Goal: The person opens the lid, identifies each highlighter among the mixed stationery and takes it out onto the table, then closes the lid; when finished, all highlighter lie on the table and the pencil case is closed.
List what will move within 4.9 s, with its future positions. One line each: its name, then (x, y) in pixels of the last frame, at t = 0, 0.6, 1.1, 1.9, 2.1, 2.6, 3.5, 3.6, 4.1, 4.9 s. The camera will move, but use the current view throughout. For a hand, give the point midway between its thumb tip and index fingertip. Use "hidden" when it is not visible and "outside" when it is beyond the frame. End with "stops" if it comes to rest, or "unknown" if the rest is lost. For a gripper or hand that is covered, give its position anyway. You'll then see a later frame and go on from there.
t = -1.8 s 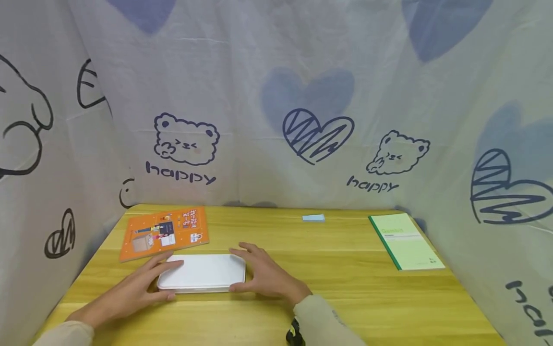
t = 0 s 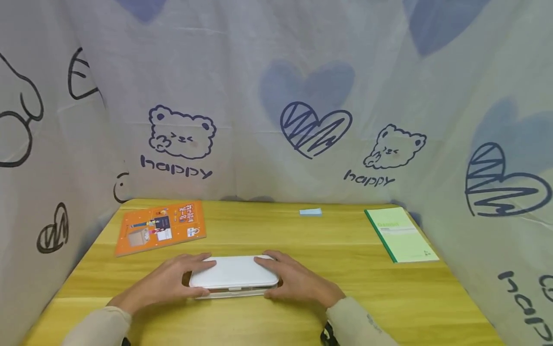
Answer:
white plastic pencil case: (234, 276) (235, 276) (234, 274) (235, 261) (235, 258) (235, 259) (237, 264) stops
orange highlighter: hidden hidden (228, 269) (228, 269) (228, 269) (228, 269) (223, 274) (223, 273) (242, 259) (303, 246)
left hand: (215, 271) (200, 276) (199, 268) (210, 257) (210, 260) (214, 266) unknown
right hand: (258, 269) (258, 260) (265, 255) (261, 257) (260, 259) (260, 262) (239, 269) (240, 268) (264, 254) (313, 243)

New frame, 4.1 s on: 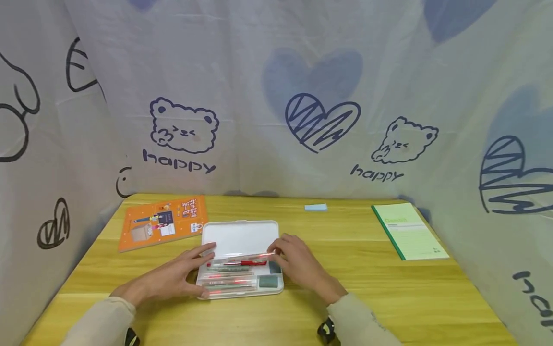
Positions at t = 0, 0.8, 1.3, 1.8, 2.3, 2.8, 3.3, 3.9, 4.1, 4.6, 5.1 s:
orange highlighter: (246, 257) (308, 243) stops
green highlighter: (229, 269) (229, 269) (229, 269) (229, 269) (229, 269) (229, 269) (230, 267) (265, 246) (293, 241) (311, 253) (309, 254)
right hand: (268, 251) (319, 240) (318, 241) (318, 238) (276, 248) (246, 264) (243, 262) (280, 243) (305, 238) (322, 248) (321, 250)

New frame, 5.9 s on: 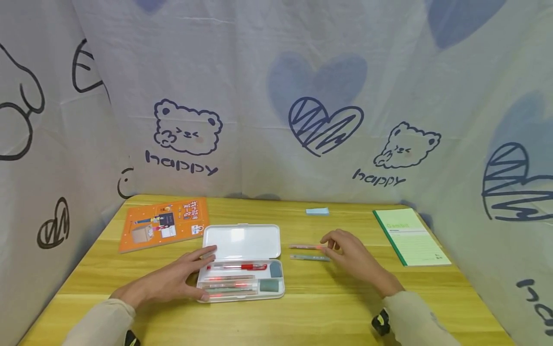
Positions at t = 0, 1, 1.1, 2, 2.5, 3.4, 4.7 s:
orange highlighter: (231, 278) (231, 278) (231, 278) (228, 277) (280, 250) (358, 249) (354, 250)
right hand: (316, 244) (249, 269) (247, 269) (243, 271) (294, 247) (365, 245) (361, 245)

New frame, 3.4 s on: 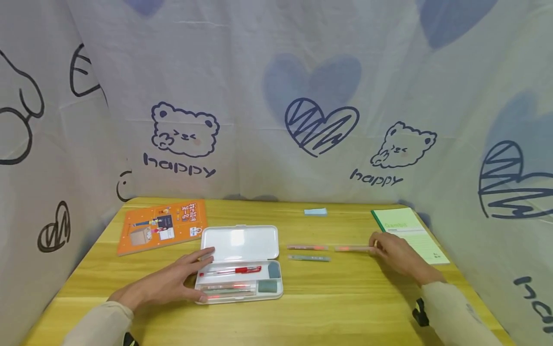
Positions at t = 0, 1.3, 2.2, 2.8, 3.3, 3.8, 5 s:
orange highlighter: (228, 286) (228, 286) (228, 286) (227, 286) (226, 284) (244, 270) (310, 270)
right hand: (363, 245) (359, 245) (257, 281) (245, 284) (242, 277) (262, 262) (321, 265)

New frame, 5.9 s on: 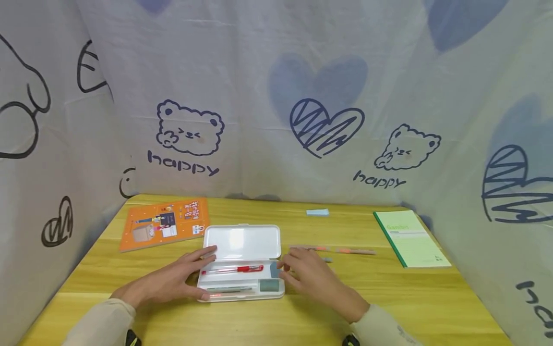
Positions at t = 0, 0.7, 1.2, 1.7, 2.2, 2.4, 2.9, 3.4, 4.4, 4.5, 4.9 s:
green highlighter: (231, 289) (230, 291) (228, 290) (267, 258) (346, 256) (358, 261) stops
right hand: (277, 267) (246, 283) (248, 280) (286, 253) (357, 254) (367, 257) (364, 256) (362, 256) (359, 257) (359, 256) (349, 249)

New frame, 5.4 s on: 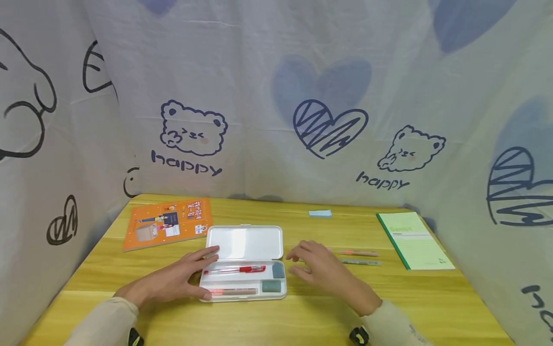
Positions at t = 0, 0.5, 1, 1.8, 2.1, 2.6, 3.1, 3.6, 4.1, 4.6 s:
orange highlighter: (233, 291) (234, 291) (233, 284) (359, 263) (365, 271) (365, 273) (364, 272) stops
right hand: (286, 260) (251, 283) (251, 273) (366, 259) (372, 267) (369, 268) (370, 268) (369, 267) (340, 251) (284, 243)

